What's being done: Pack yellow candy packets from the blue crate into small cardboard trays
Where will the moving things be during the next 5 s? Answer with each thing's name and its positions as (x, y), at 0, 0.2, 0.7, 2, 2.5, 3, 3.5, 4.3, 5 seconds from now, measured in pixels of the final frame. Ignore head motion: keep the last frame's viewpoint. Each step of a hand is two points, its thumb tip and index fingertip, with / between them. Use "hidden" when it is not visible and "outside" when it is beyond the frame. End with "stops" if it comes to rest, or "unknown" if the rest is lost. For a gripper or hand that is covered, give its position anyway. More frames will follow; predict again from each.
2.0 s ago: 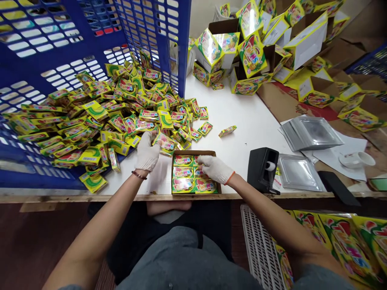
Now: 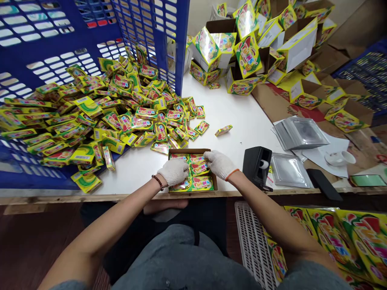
yellow candy packet: (202, 127) (202, 127) (202, 127) (202, 127) (201, 127) (204, 131) (200, 154) (199, 156) hidden
left hand: (187, 172)/(185, 175) (190, 176)/(190, 175) (160, 152)/(164, 149) (183, 157)/(184, 159) (187, 171)/(185, 161) (194, 177)/(191, 162) (197, 182)/(198, 176) (192, 168)/(194, 167) (169, 151)/(180, 149)
right hand: (209, 162)/(205, 162) (207, 166)/(205, 165) (191, 155)/(190, 153) (187, 157)/(185, 155) (203, 139)/(197, 136) (203, 136)/(204, 134) (208, 156)/(201, 153) (207, 148)/(205, 145) (186, 186)/(187, 171)

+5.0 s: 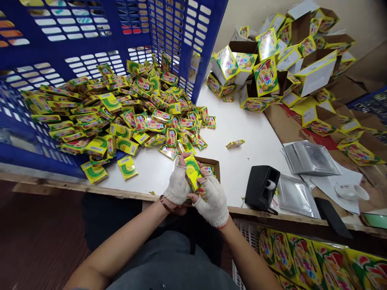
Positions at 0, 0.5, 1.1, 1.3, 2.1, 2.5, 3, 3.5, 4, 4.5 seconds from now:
yellow candy packet: (235, 144) (235, 144) (235, 144) (235, 144) (235, 144) (235, 144) (231, 148) (235, 151) (233, 150) (228, 159)
yellow candy packet: (127, 146) (127, 146) (127, 146) (127, 146) (127, 146) (127, 146) (127, 146) (155, 162) (156, 165) (163, 160)
yellow candy packet: (193, 172) (192, 170) (199, 168) (217, 162) (215, 164) (211, 165) (207, 166) stops
left hand: (181, 155)/(191, 155) (181, 162)/(187, 157) (193, 159)/(193, 158) (200, 168)/(200, 168) (211, 171)/(213, 169) (214, 187)/(216, 172) (185, 138)/(188, 138) (151, 158)/(149, 156) (155, 172)/(159, 164) (156, 161)/(162, 159)
right hand: (192, 192)/(196, 178) (197, 190)/(193, 182) (203, 182)/(199, 168) (223, 165)/(217, 160) (218, 169)/(212, 157) (224, 157)/(219, 149) (234, 149)/(232, 142) (234, 158)/(231, 156) (230, 155)/(232, 146) (232, 167)/(233, 161)

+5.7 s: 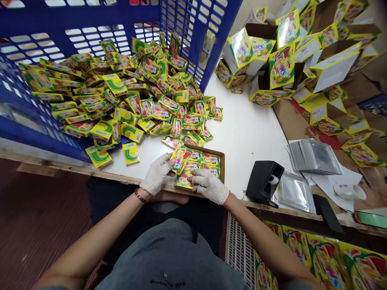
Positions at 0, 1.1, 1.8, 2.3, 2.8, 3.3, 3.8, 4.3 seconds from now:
yellow candy packet: (178, 159) (188, 164) (189, 166) hidden hidden hidden hidden hidden
yellow candy packet: (171, 143) (176, 143) (189, 144) (187, 150) (190, 152) (194, 152) stops
left hand: (178, 159)/(180, 156) (171, 146)/(175, 145) (186, 144)/(185, 146) (189, 162)/(190, 156) (164, 133)/(165, 131) (192, 175)/(200, 165) (178, 138)/(173, 135) (179, 138)/(173, 131)
right hand: (191, 187)/(187, 182) (187, 160)/(187, 162) (194, 147)/(193, 136) (190, 153)/(187, 154) (196, 151)/(192, 149) (211, 174)/(208, 174) (211, 176)/(208, 178) (205, 175)/(204, 171)

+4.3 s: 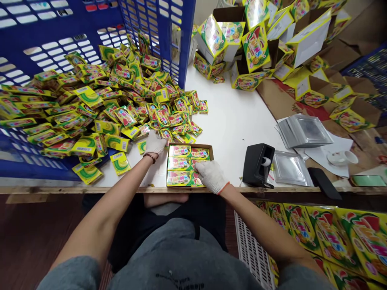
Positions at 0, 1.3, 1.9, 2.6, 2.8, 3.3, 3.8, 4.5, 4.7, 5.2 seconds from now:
yellow candy packet: (120, 164) (120, 164) (120, 164) (120, 164) (120, 164) (120, 164) (120, 164) (138, 162) (144, 162) (155, 165)
yellow candy packet: (143, 147) (143, 147) (150, 142) (189, 152) (192, 156) hidden hidden hidden hidden hidden
yellow candy packet: hidden hidden hidden hidden hidden hidden hidden (182, 173) (186, 160) (183, 165)
left hand: (166, 140)/(159, 134) (191, 177)/(191, 163) (157, 145)/(157, 143) (191, 160)/(191, 144) (196, 164)/(194, 148) (199, 167)/(198, 152) (199, 176)/(199, 165) unknown
right hand: (198, 172)/(196, 168) (202, 160)/(202, 161) (195, 157)/(190, 147) (194, 151)/(193, 144) (194, 154)/(193, 143) (201, 164)/(197, 154) unknown

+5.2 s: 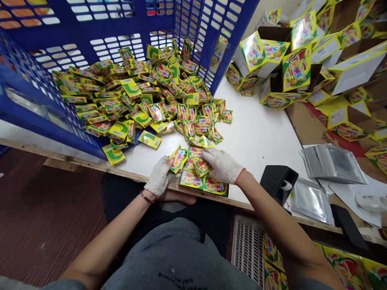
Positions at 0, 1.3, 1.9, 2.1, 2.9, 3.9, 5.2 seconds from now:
yellow candy packet: (178, 160) (196, 173) (197, 176) (195, 177) (197, 176) hidden hidden
yellow candy packet: (202, 166) (201, 157) (205, 159) (198, 158) hidden hidden hidden
left hand: (176, 159)/(175, 160) (186, 174)/(191, 164) (186, 182)/(192, 175) (186, 182)/(191, 180) (195, 187)/(200, 164) (193, 165)/(204, 169) (190, 187)/(196, 170)
right hand: (210, 167)/(200, 160) (209, 153)/(205, 154) (215, 154)/(210, 156) (206, 154)/(202, 157) (206, 177)/(208, 170) (211, 180)/(204, 174) (193, 169)/(191, 160)

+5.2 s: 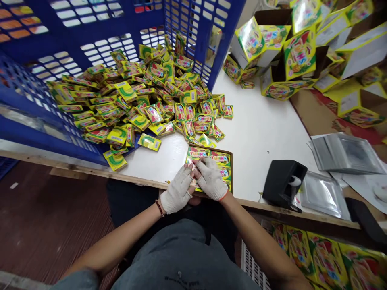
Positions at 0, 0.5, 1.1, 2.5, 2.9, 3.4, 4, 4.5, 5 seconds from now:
yellow candy packet: (149, 143) (155, 144) (200, 151) (199, 152) hidden hidden hidden hidden hidden
yellow candy packet: hidden hidden hidden (168, 132) (168, 132) (172, 136) (217, 154) (222, 163) (227, 160)
left hand: (193, 188)/(197, 172) (155, 148)/(156, 142) (195, 154)/(200, 152) (156, 126)/(158, 124) (203, 152)/(205, 142) (171, 143)/(169, 137) (207, 157)/(213, 142) (172, 124)/(172, 118) (190, 131)/(188, 130)
right hand: (194, 170)/(193, 161) (198, 172)/(194, 157) (206, 151)/(205, 148) (219, 149)/(219, 137) (219, 158)/(211, 150) (215, 175)/(213, 175) (223, 153)/(218, 155) (227, 164)/(223, 160) (229, 168)/(223, 158)

